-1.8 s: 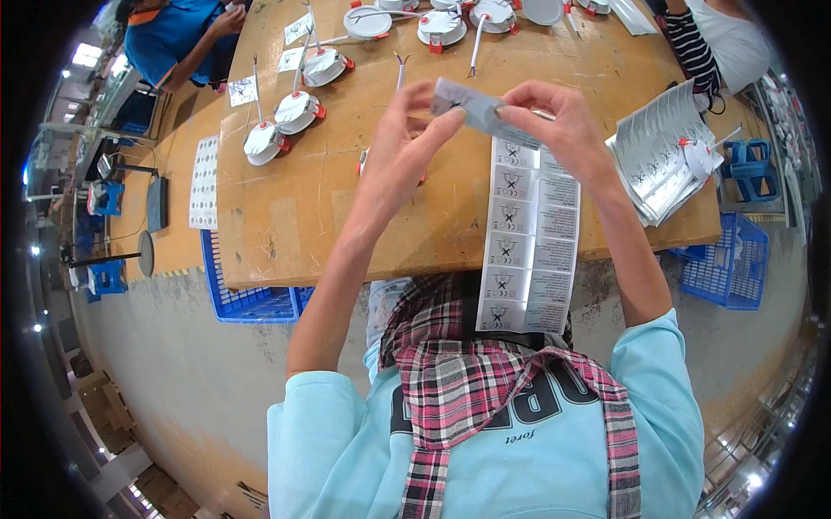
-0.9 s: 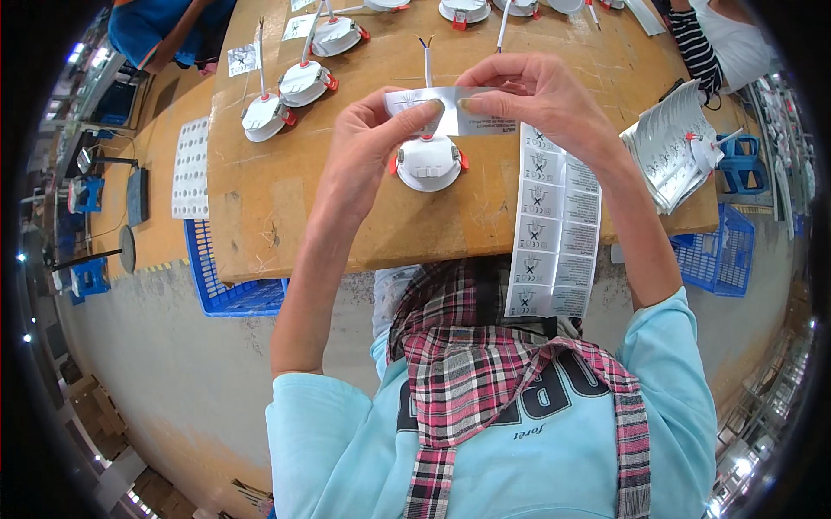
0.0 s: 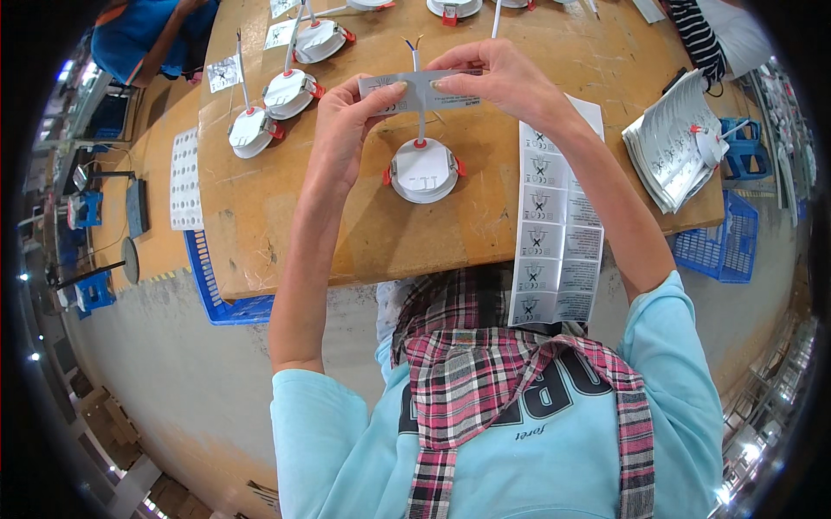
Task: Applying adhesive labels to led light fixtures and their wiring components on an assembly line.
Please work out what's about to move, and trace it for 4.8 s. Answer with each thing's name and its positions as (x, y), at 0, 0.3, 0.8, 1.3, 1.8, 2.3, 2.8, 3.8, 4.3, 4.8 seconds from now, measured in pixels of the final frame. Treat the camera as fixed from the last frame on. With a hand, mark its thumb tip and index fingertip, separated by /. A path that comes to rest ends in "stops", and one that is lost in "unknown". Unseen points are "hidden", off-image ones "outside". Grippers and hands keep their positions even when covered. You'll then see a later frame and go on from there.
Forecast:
white round LED downlight with red clips and wire: (423, 170) (423, 170) (423, 170) (423, 170) (427, 155) (429, 160) (438, 168) stops
silver printed adhesive label: (419, 91) (421, 92) (420, 94) (425, 95) (436, 80) (434, 81) (445, 89) (441, 88) (433, 93) (438, 95)
left hand: (395, 87)/(397, 87) (395, 88)/(397, 87) (394, 90)/(398, 86) (402, 87)/(410, 85) (447, 167)/(409, 121) (445, 174)/(418, 126) unknown
right hand: (438, 86)/(429, 74) (439, 88)/(428, 76) (437, 89)/(427, 80) (431, 85)/(430, 85) (440, 72)/(443, 77) (457, 77)/(457, 74) (448, 88)/(452, 78) (444, 80)/(459, 65) (450, 85)/(459, 75) (455, 93)/(462, 73)

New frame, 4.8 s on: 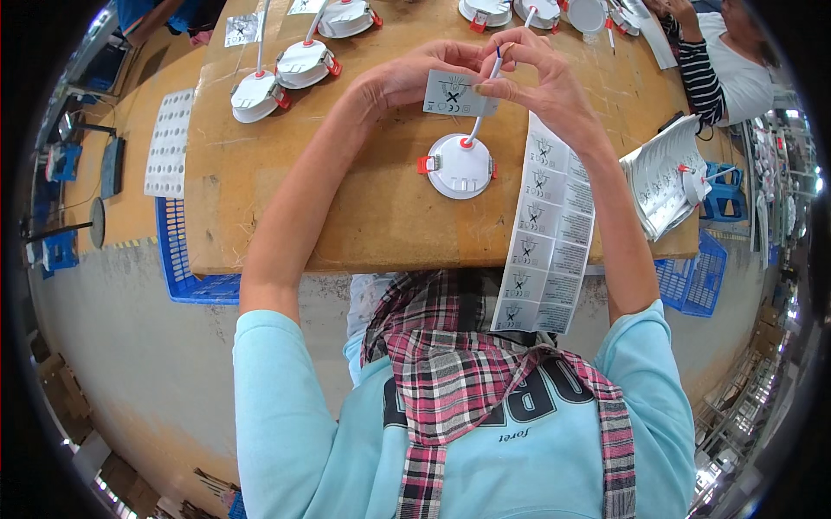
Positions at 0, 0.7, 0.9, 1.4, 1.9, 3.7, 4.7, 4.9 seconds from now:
silver printed adhesive label: (457, 95) (464, 82) stops
left hand: (483, 78)/(499, 73) (448, 68)/(452, 72) (447, 64)/(449, 70) (441, 62)/(448, 67) (437, 60)/(446, 64) (434, 61)/(439, 65) (442, 71)/(439, 80) (444, 74)/(439, 82)
right hand: (478, 96)/(487, 78) (490, 78)/(492, 76) (488, 77)/(489, 74) (485, 73)/(488, 72) (487, 70)/(487, 67) (477, 74)/(477, 70) (485, 66)/(482, 65) (488, 68)/(482, 65)

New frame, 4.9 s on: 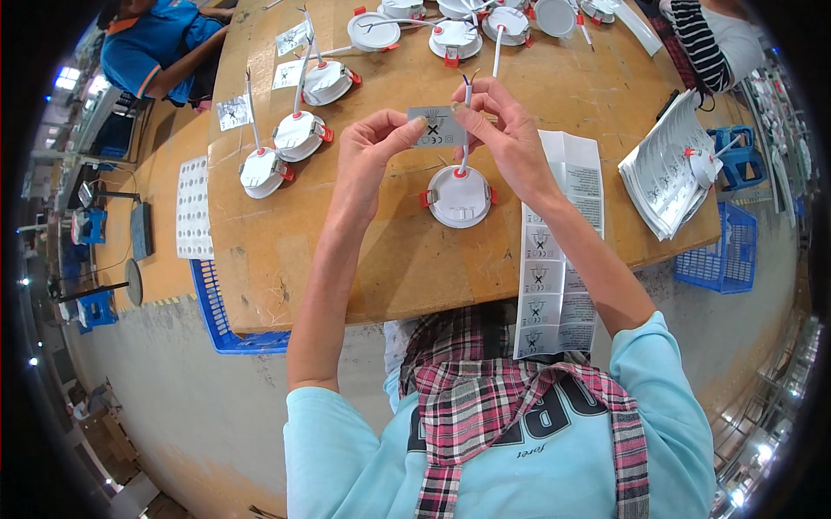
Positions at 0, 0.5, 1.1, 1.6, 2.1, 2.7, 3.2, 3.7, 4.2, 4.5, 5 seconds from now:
white round LED downlight with red clips and wire: (458, 196) (461, 202) (459, 204) (463, 208) (481, 201) (506, 191) (479, 199) (467, 171) (416, 287) (433, 283) (439, 299)
silver printed adhesive label: (436, 127) (439, 131) (439, 135) (441, 136) (449, 133) (454, 121) (451, 129) (445, 103) (418, 161) (436, 167) (444, 192)
left hand: (422, 124)/(421, 132) (421, 108)/(425, 119) (434, 125)/(438, 131) (437, 125)/(441, 129) (420, 122)/(427, 127) (356, 107)/(375, 104) (432, 125)/(434, 132) (485, 187)/(455, 136) (320, 310)/(401, 225) (333, 304)/(419, 223) (354, 310)/(444, 245)
right hand: (460, 109)/(456, 106) (465, 102)/(458, 106) (461, 105)/(456, 111) (461, 125)/(459, 130) (450, 121)/(454, 128) (461, 110)/(472, 111) (464, 130)/(465, 130) (459, 110)/(466, 112) (509, 90)/(450, 133) (481, 100)/(423, 146) (426, 191)/(407, 184)

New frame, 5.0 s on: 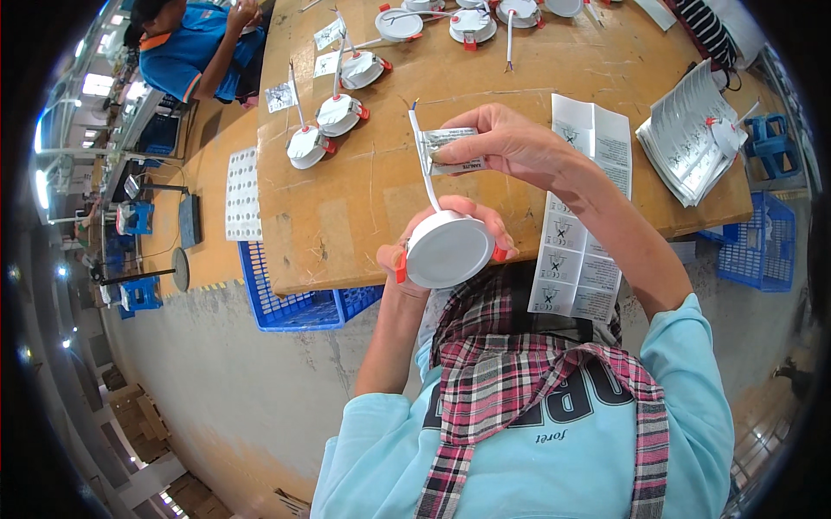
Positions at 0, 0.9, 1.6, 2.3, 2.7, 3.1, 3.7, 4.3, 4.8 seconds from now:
white round LED downlight with red clips and wire: (448, 249) (444, 252) (314, 187) stops
silver printed adhesive label: (452, 151) (435, 151) (279, 148) stops
white round LED downlight with red clips and wire: (518, 12) (518, 12) (518, 12) (513, 9) (469, 109) (476, 134) (488, 148) (467, 132) (450, 129)
left hand: (374, 266)/(460, 204) (384, 280)/(456, 205) (333, 186)/(298, 169) (504, 44)/(490, 26) (466, 47)/(472, 48) (431, 72)/(461, 30) (498, 158)/(480, 121) (487, 130)/(454, 97) (537, 115)/(527, 101)
right hand: (441, 155)/(427, 152) (438, 174)/(428, 177) (518, 138)/(504, 134) (588, 129)/(584, 118) (524, 90)/(519, 77) (470, 109)/(468, 116) (478, 68)/(464, 73) (563, 80)/(557, 64) (592, 128)/(585, 113)

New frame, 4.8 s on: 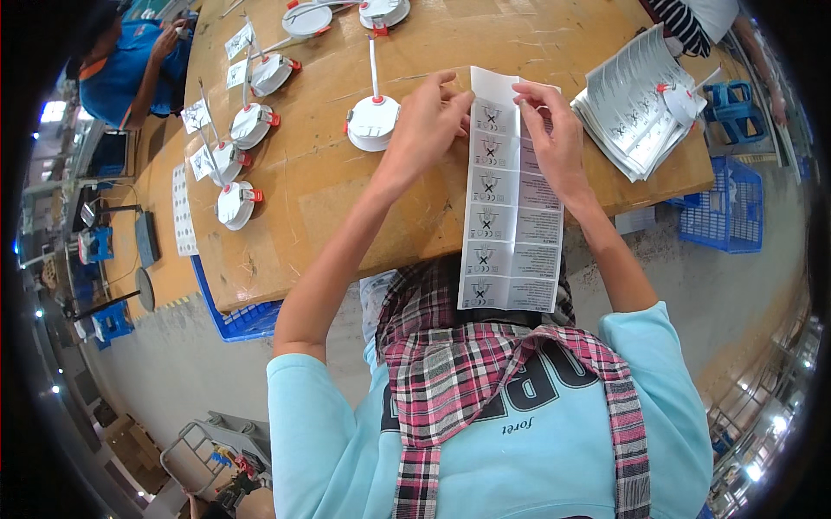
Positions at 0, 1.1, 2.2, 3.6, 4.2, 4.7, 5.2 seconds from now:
white round LED downlight with red clips and wire: (374, 123) (374, 123) (374, 123) (374, 123) (369, 129) (382, 162) (382, 162)
silver printed adhesive label: (509, 121) (510, 125) (498, 113) (473, 67) (444, 59) (391, 83) (385, 83)
long backing sheet of silver labels: (514, 195) (518, 197) (533, 181) stops
left hand: (466, 95)/(456, 81) (468, 95)/(473, 112) (462, 81)/(472, 97) (457, 67)/(457, 63) (380, 90)/(371, 79) (291, 93)/(342, 95) (360, 82)/(373, 84)
right hand: (529, 104)/(522, 88) (489, 116)/(495, 105) (489, 110)/(489, 99) (497, 45)/(498, 30) (480, 53)/(479, 58) (416, 77)/(423, 90) (403, 79)/(416, 86)

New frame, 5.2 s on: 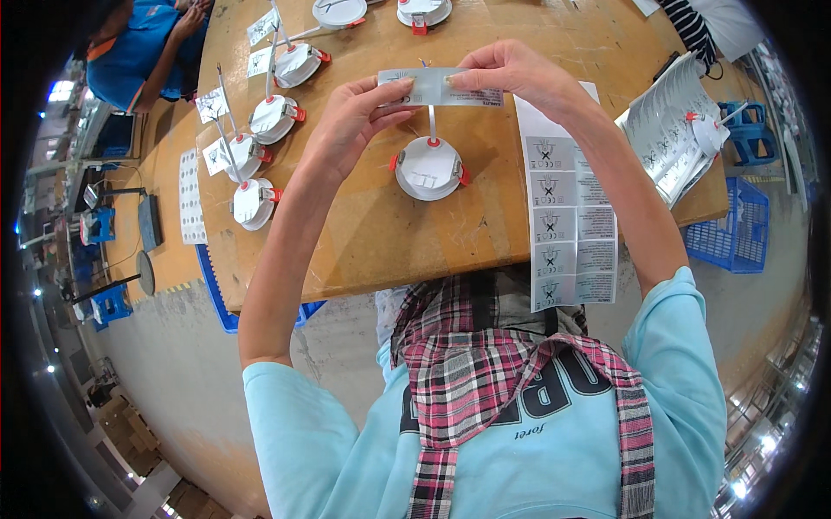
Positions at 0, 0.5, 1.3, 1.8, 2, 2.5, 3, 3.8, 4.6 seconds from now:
white round LED downlight with red clips and wire: (428, 169) (428, 169) (428, 169) (428, 169) (428, 169) (428, 169) (431, 174) (444, 182) (459, 177)
silver printed adhesive label: (440, 87) (438, 89) (436, 91) (437, 92) (437, 93) (436, 94) (455, 97) (457, 93) (468, 91)
right hand: (450, 82)/(459, 91) (452, 88)/(453, 92) (449, 89)/(452, 93) (449, 84)/(452, 93) (449, 84)/(454, 96) (458, 100)/(467, 85) (450, 79)/(456, 84) (468, 73)/(472, 81) (470, 95)/(476, 101)

